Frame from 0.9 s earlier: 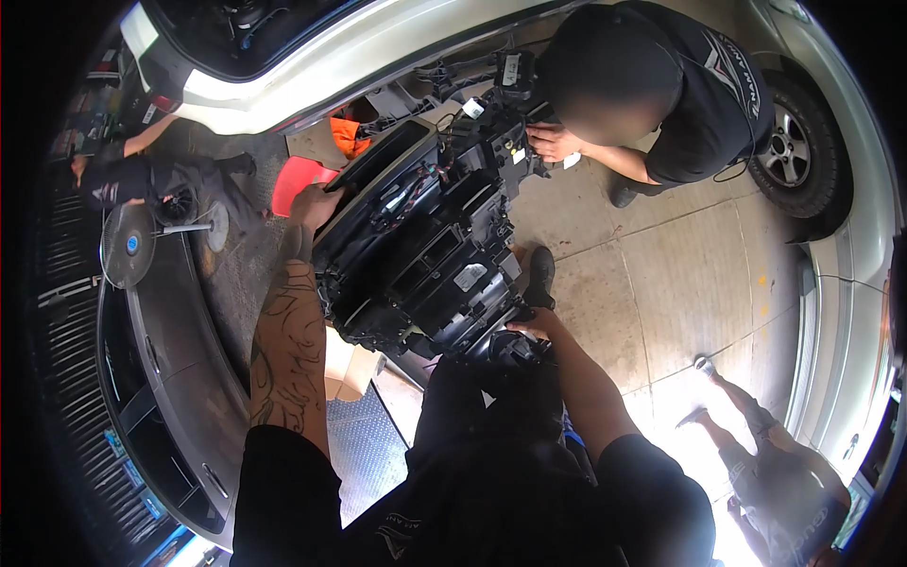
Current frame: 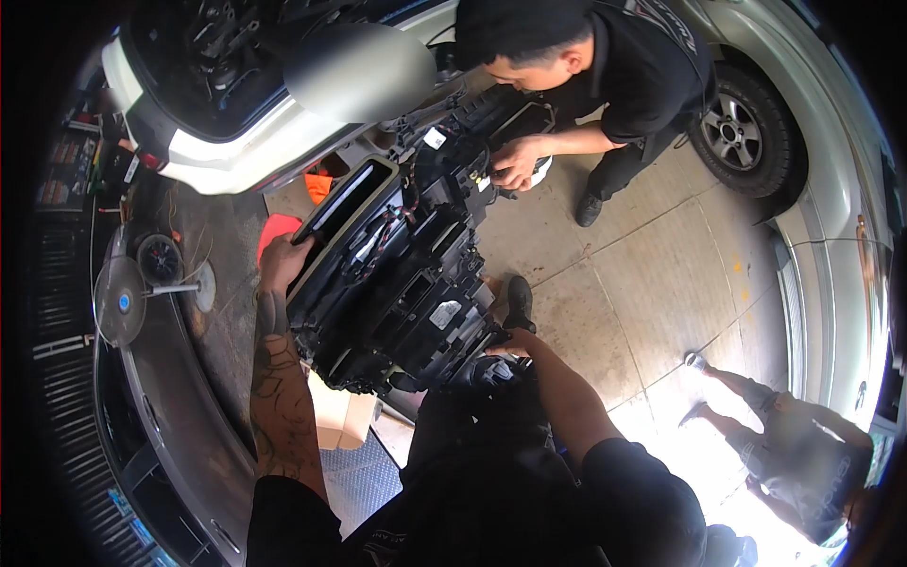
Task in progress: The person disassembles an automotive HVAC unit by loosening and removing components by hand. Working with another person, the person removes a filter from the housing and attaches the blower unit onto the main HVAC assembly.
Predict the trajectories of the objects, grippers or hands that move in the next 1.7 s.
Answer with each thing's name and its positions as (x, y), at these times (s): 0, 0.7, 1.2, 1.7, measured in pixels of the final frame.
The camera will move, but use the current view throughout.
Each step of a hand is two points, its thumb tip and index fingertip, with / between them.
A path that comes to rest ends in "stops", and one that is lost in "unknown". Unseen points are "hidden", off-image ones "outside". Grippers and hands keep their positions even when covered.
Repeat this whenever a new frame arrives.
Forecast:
black plastic HVAC housing assembly: (404, 272) (420, 262) (431, 235) (471, 208)
left hand: (313, 237)/(297, 237) (304, 240)/(292, 244) (318, 226)/(300, 234) (399, 154)/(360, 172)
right hand: (486, 358)/(503, 332) (496, 349)/(510, 320) (489, 300)/(477, 302) (425, 374)/(390, 362)

